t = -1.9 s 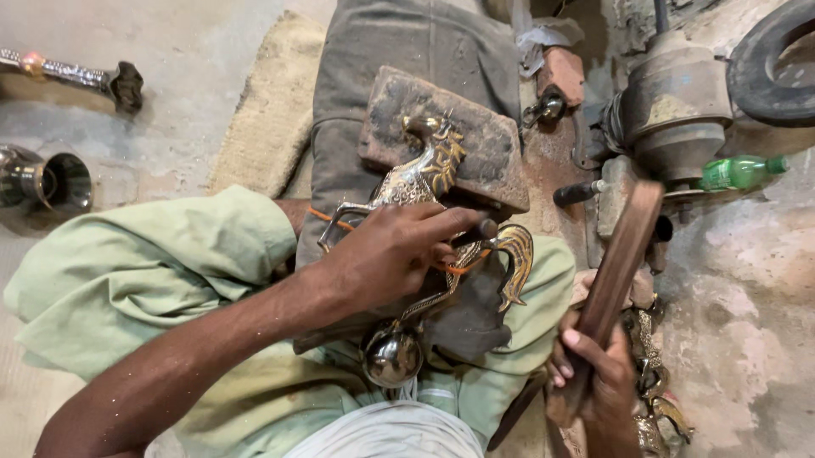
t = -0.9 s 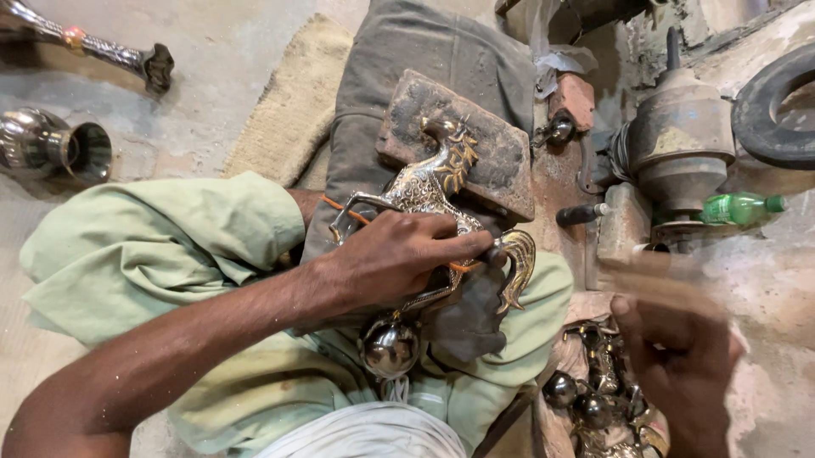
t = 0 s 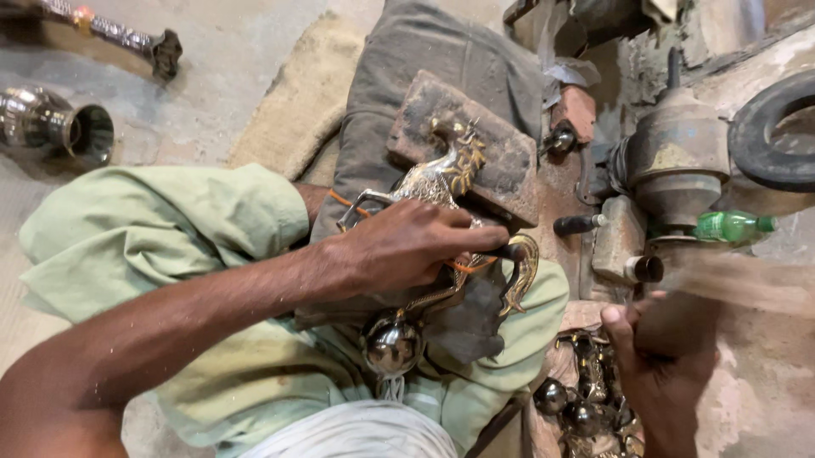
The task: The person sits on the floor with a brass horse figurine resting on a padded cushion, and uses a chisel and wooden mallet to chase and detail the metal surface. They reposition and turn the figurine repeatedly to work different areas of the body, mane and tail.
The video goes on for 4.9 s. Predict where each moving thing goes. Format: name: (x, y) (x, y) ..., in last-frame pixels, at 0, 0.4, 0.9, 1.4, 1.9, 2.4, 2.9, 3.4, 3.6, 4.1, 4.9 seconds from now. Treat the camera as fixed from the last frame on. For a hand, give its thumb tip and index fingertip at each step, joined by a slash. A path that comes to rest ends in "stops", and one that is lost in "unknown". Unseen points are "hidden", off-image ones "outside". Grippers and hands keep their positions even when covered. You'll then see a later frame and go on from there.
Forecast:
wooden mallet stick: (719, 293) (607, 285) (724, 324) (718, 321) (612, 290) (581, 286) (581, 284) (586, 291) (579, 289) (570, 300) (640, 322)
small metal chisel: (507, 252) (508, 250) (507, 254) (504, 256) (503, 256) (497, 256) (491, 253) (490, 256) (483, 253) (475, 257) (473, 258)
left hand: (438, 267)/(508, 235) (434, 264)/(508, 234) (430, 263)/(509, 233) (428, 264)/(505, 239) (429, 255)/(506, 237) (430, 257)/(503, 239) (430, 249)/(501, 234) (433, 253)/(491, 241) (430, 254)/(492, 239) (425, 255)/(487, 237) (418, 251)/(478, 240)
right hand: (613, 310)/(639, 305) (596, 310)/(635, 289) (611, 303)/(634, 303) (609, 303)/(629, 297) (597, 298)/(614, 292) (603, 302)/(615, 296) (606, 293)/(617, 291) (607, 304)/(619, 296) (615, 302)/(622, 302) (599, 312)/(614, 304) (612, 326)/(639, 316)

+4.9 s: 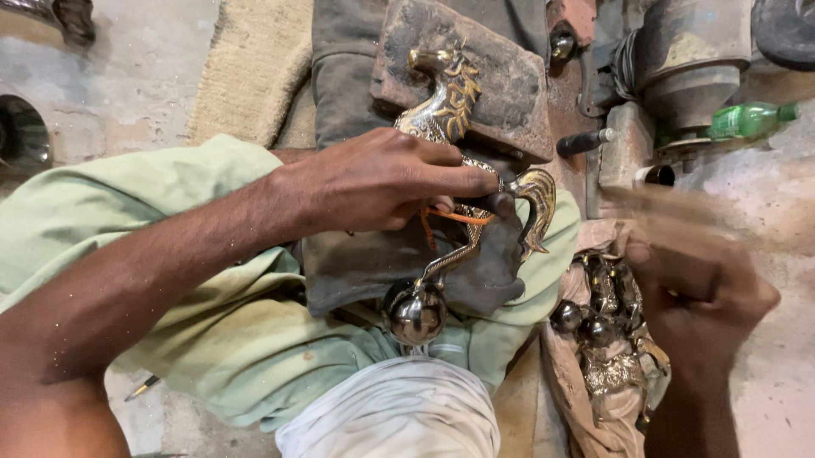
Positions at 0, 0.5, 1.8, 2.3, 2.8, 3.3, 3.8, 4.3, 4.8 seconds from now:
wooden mallet stick: (675, 242) (586, 229) (701, 297) (711, 283) (553, 241) (559, 230) (560, 226) (573, 222) (685, 265)
small metal chisel: (494, 204) (483, 199) (471, 200) (468, 203) (461, 202) (465, 205) (472, 202) (476, 201) (481, 206)
left hand: (429, 203)/(499, 183) (416, 205)/(489, 175) (398, 202)/(474, 180) (400, 204)/(472, 183) (404, 198)/(475, 185) (399, 198)/(471, 186) (407, 196)/(470, 185) (402, 200)/(474, 182) (403, 192)/(475, 184)
right hand: (644, 250)/(674, 235) (628, 249)/(649, 229) (610, 257)/(618, 251) (602, 260)/(653, 239) (599, 252)/(620, 242) (599, 230)/(618, 232) (589, 241)/(606, 235) (588, 238)/(609, 238) (605, 233)/(634, 229)

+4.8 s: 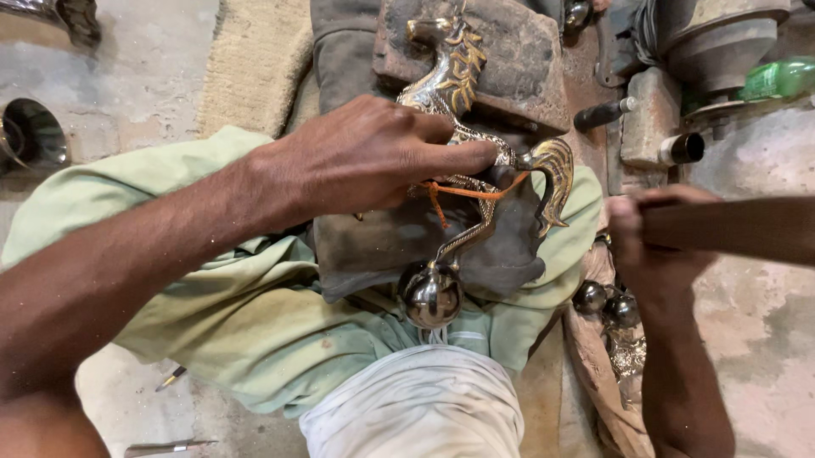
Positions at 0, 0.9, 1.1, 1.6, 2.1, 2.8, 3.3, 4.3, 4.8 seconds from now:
wooden mallet stick: (728, 229) (728, 237) (733, 237) (689, 225) (588, 198) (587, 197) (601, 197) (626, 160) (750, 171)
small metal chisel: (498, 176) (497, 183) (503, 178) (496, 186) (496, 183) (492, 180) (491, 178) (483, 160) (477, 162)
left hand: (415, 166)/(491, 152) (408, 170)/(487, 158) (407, 166)/(494, 151) (413, 167)/(490, 164) (419, 167)/(481, 156) (425, 171)/(477, 161) (413, 166)/(468, 159) (404, 156)/(472, 144) (399, 164)/(470, 143)
right hand: (636, 200)/(669, 193) (626, 201)/(672, 188) (620, 202)/(652, 199) (614, 186)/(627, 191) (610, 192)/(630, 186) (608, 188)/(627, 182) (601, 181)/(631, 172) (613, 167)/(641, 160) (634, 148)/(657, 144)

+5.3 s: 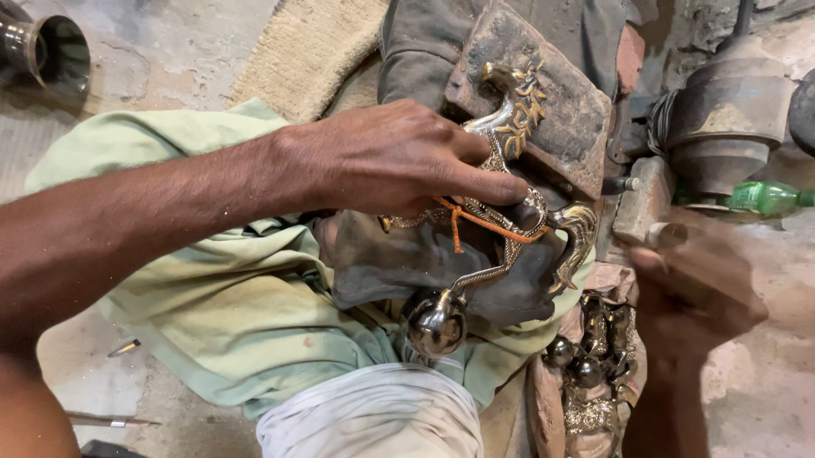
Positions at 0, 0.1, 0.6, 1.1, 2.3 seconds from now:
wooden mallet stick: (707, 265) (743, 315) (743, 303) (736, 281) (708, 262)
small metal chisel: (521, 214) (517, 213) (519, 202) (523, 186) (505, 166)
left hand: (436, 197)/(523, 195) (442, 196)/(522, 198) (430, 181)/(526, 180) (422, 185)/(522, 167) (430, 175)/(511, 144)
right hand: (645, 258)/(654, 257) (639, 253)/(645, 251) (645, 267)/(676, 259) (647, 254)/(682, 246) (580, 299)/(601, 293)

